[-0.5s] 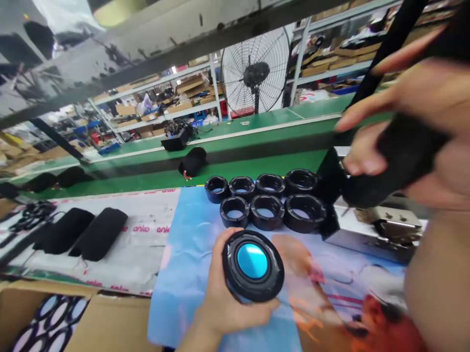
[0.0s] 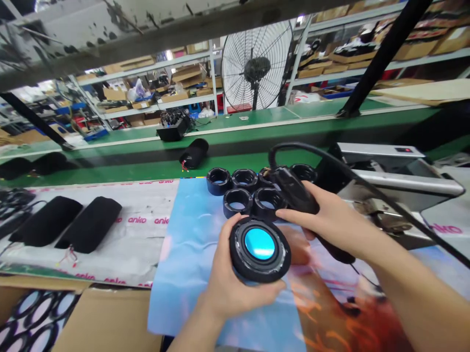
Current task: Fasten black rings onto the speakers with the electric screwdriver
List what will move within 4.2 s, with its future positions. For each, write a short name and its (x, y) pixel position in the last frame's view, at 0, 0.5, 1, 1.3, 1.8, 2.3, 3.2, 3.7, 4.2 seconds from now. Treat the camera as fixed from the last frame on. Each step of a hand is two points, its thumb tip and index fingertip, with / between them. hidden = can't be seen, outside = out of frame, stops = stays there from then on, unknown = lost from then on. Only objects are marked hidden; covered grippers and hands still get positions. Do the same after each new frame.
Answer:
black electric screwdriver: (308, 210) (420, 242) (348, 210) (303, 199) (409, 211) (374, 222) (330, 236) (342, 236) hidden
black speaker with blue disc: (259, 250) (258, 254) (253, 247) (260, 255) (262, 245) (269, 244) (272, 248) (273, 253) (343, 248)
black plastic ring: hidden hidden hidden hidden (291, 213) (270, 240) (273, 246) (273, 248) (343, 247)
left hand: (281, 281)/(241, 216) (270, 275)/(249, 220) (269, 268)/(220, 212) (284, 268)/(215, 221) (289, 277)/(249, 214) (300, 288)/(254, 208) (307, 293)/(258, 216) (319, 307)/(264, 214) (403, 299)/(331, 215)
right hand: (276, 211)/(285, 201) (364, 219)/(360, 211) (324, 220)/(332, 208) (300, 212)/(302, 199) (312, 232)/(314, 214) unknown

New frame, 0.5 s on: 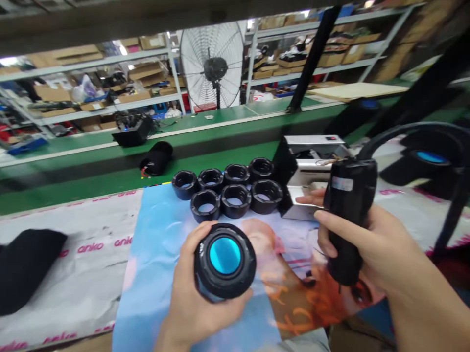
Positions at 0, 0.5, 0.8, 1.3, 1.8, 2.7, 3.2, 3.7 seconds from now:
black electric screwdriver: (348, 220) (298, 198) (265, 193) (335, 198) (313, 211) (285, 228) (293, 227) outside
black speaker with blue disc: (225, 261) (219, 255) (227, 261) (227, 251) (233, 249) (235, 253) (236, 259) (295, 238)
black plastic ring: hidden hidden hidden (249, 213) (233, 244) (237, 249) (237, 252) (295, 237)
left hand: (239, 279)/(211, 227) (237, 273)/(180, 225) (251, 268)/(178, 235) (254, 278)/(213, 219) (263, 289)/(217, 212) (269, 293)/(220, 221) (279, 307)/(225, 219) (341, 276)/(283, 208)
right hand: (307, 208)/(307, 198) (281, 211)/(287, 198) (263, 205)/(264, 193) (267, 231)/(268, 211) unknown

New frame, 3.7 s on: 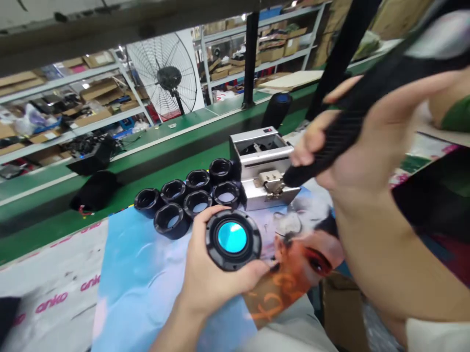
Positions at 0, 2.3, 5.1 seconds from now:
black electric screwdriver: (367, 103) (386, 46) (348, 82)
black speaker with blue disc: (233, 240) (251, 228) (252, 228)
black plastic ring: (233, 239) (252, 227) (252, 227)
left hand: (269, 265)/(223, 212) (291, 258)/(241, 204) (291, 254)/(241, 203)
right hand: (378, 33)/(316, 103) outside/(269, 65) unknown

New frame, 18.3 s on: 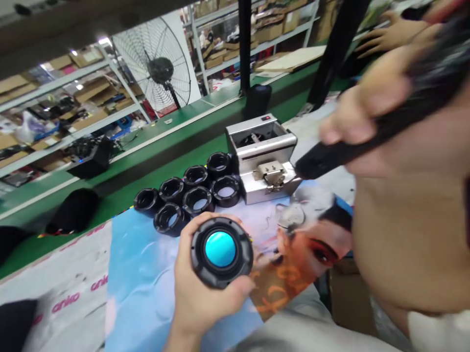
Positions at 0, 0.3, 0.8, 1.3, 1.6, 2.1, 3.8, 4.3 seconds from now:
black electric screwdriver: (397, 112) (326, 78) (336, 79) (339, 83) (315, 82) (310, 82) hidden hidden
black speaker with blue disc: (222, 252) (254, 224) stops
black plastic ring: (222, 251) (254, 223) stops
left hand: (257, 277)/(213, 219) (300, 258)/(249, 196) (298, 261)/(244, 196) (296, 259)/(243, 198) (296, 258)/(241, 199) (300, 254)/(243, 198) (293, 254)/(242, 199) (291, 253)/(241, 198)
right hand: outside/(333, 56) (340, 45)/(290, 96) (349, 47)/(298, 101) unknown

